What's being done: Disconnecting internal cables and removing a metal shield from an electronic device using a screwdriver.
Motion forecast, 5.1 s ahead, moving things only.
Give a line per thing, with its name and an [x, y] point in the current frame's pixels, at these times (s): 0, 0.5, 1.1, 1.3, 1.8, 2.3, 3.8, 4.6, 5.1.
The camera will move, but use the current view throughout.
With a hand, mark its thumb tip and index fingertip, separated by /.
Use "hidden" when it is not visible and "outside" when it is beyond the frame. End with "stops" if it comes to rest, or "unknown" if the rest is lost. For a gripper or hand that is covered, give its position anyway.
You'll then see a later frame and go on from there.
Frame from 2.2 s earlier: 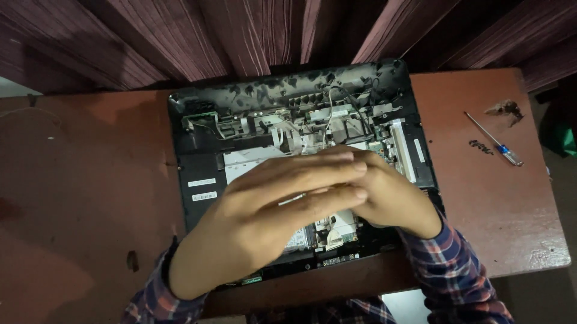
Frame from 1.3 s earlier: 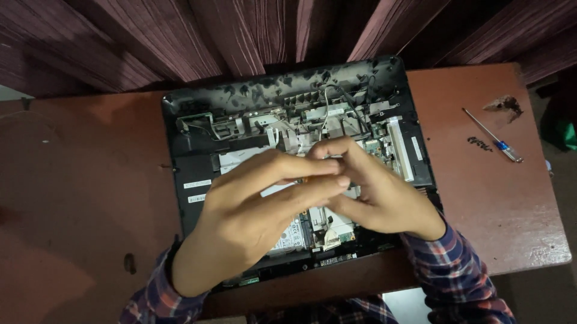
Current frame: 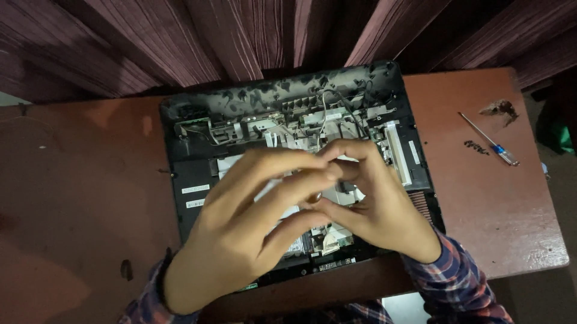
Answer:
left hand: [329, 214]/[331, 176] [325, 209]/[311, 185] [315, 201]/[318, 174] [327, 210]/[304, 179] [320, 205]/[331, 183] [317, 207]/[338, 175] [295, 197]/[333, 184] [322, 212]/[325, 191] [318, 209]/[333, 193]
right hand: [313, 200]/[325, 155] [303, 212]/[319, 159] [310, 207]/[314, 158] [309, 207]/[322, 156] [316, 205]/[319, 156] [318, 196]/[326, 150] [318, 197]/[311, 151] [305, 215]/[306, 158] [315, 206]/[310, 157]

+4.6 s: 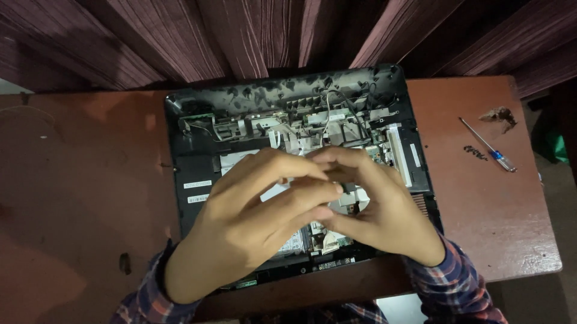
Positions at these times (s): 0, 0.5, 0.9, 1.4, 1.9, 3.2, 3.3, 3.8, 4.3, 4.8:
left hand: [331, 211]/[337, 190] [329, 207]/[345, 191] [336, 221]/[336, 183] [338, 215]/[323, 191] [332, 209]/[336, 189] [312, 196]/[341, 189] [326, 205]/[340, 185] [322, 204]/[342, 183] [333, 215]/[327, 180] [339, 219]/[324, 190]
right hand: [312, 213]/[315, 156] [321, 205]/[318, 156] [317, 204]/[325, 165] [317, 206]/[323, 168] [319, 209]/[323, 162] [321, 202]/[323, 159] [315, 209]/[323, 159] [323, 205]/[327, 165] [317, 202]/[327, 165] [314, 219]/[319, 170]

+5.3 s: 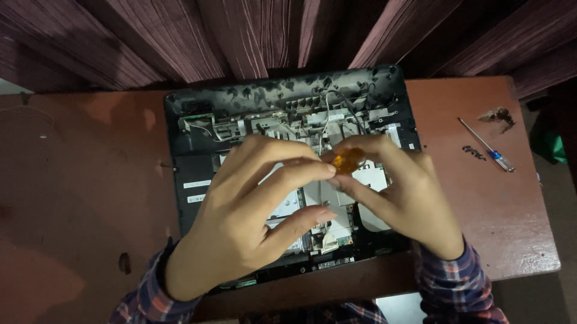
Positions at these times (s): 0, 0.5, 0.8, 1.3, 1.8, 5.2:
orange-handled screwdriver: [345, 161] [348, 157] [349, 156] [354, 157] [480, 119] hidden
left hand: [332, 212]/[330, 171] [333, 210]/[328, 170] [333, 210]/[328, 170] [332, 206]/[324, 163] [311, 147]/[323, 142] [455, 197]/[473, 197]
right hand: [333, 184]/[340, 151] [336, 177]/[346, 143] [336, 177]/[348, 142] [345, 175]/[359, 139] [507, 116]/[496, 108] unknown

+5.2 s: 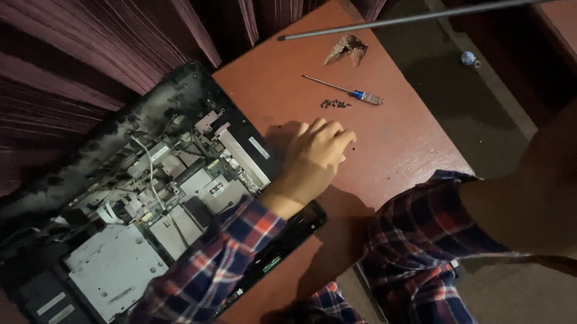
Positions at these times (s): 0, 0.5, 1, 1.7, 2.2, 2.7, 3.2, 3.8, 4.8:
orange-handled screwdriver: hidden [322, 106] outside [338, 241] [319, 216] [311, 214] [303, 237] stops
left hand: [334, 153]/[349, 145] [13, 252]/[22, 243] outside/[7, 277] [37, 266]/[48, 262] [33, 269]/[38, 271] [36, 267]/[40, 268] [45, 268]/[53, 266] [2, 278]/[5, 274] [120, 304]/[67, 264]

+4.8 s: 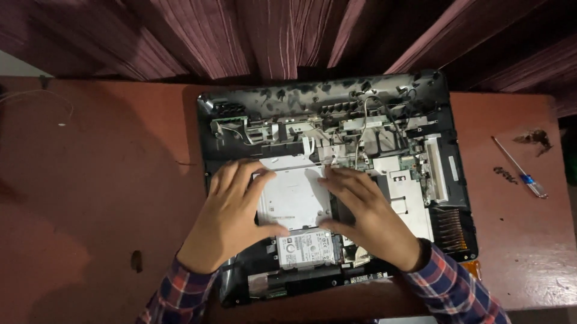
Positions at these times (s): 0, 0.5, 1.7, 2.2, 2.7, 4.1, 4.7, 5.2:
silver optical drive: [290, 193] [290, 195] [286, 196] [284, 196] [280, 195] [209, 197] [114, 222] [107, 219]
left hand: [288, 233]/[272, 175] [281, 243]/[273, 173] [266, 235]/[268, 170] [207, 182]/[183, 150] [184, 183]/[198, 172] [173, 183]/[169, 162] [48, 257]/[14, 248] [36, 257]/[15, 259]
right hand: [321, 230]/[321, 180] [319, 228]/[314, 184] [328, 228]/[317, 188] [322, 228]/[311, 188] [308, 240]/[299, 191] [283, 250]/[277, 195] [291, 243]/[281, 195] [276, 242]/[279, 186]

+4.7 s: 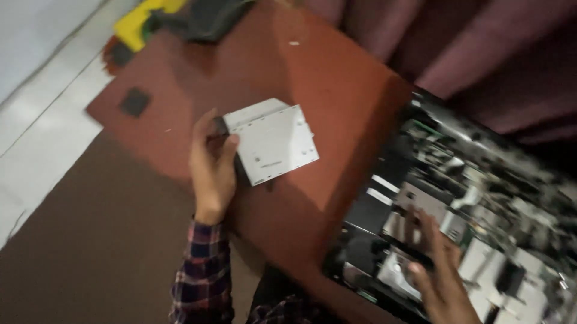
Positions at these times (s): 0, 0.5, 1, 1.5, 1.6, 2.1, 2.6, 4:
small dark oblong piece: [270, 187] [270, 187] [269, 178] [243, 141] [237, 134] [209, 95] [211, 82] hidden
left hand: [233, 136]/[215, 112] [228, 130]/[205, 120] [268, 183]/[257, 178] [250, 166]/[255, 160] [228, 139]/[238, 133] [207, 90]/[198, 93] [187, 80]/[187, 79] [369, 305]/[357, 274]
right hand: [414, 265]/[429, 219] [409, 256]/[429, 211] [404, 260]/[423, 211] [403, 262]/[423, 213] [402, 263]/[423, 213] [403, 264]/[422, 214] [407, 265]/[422, 218] outside/[460, 322]

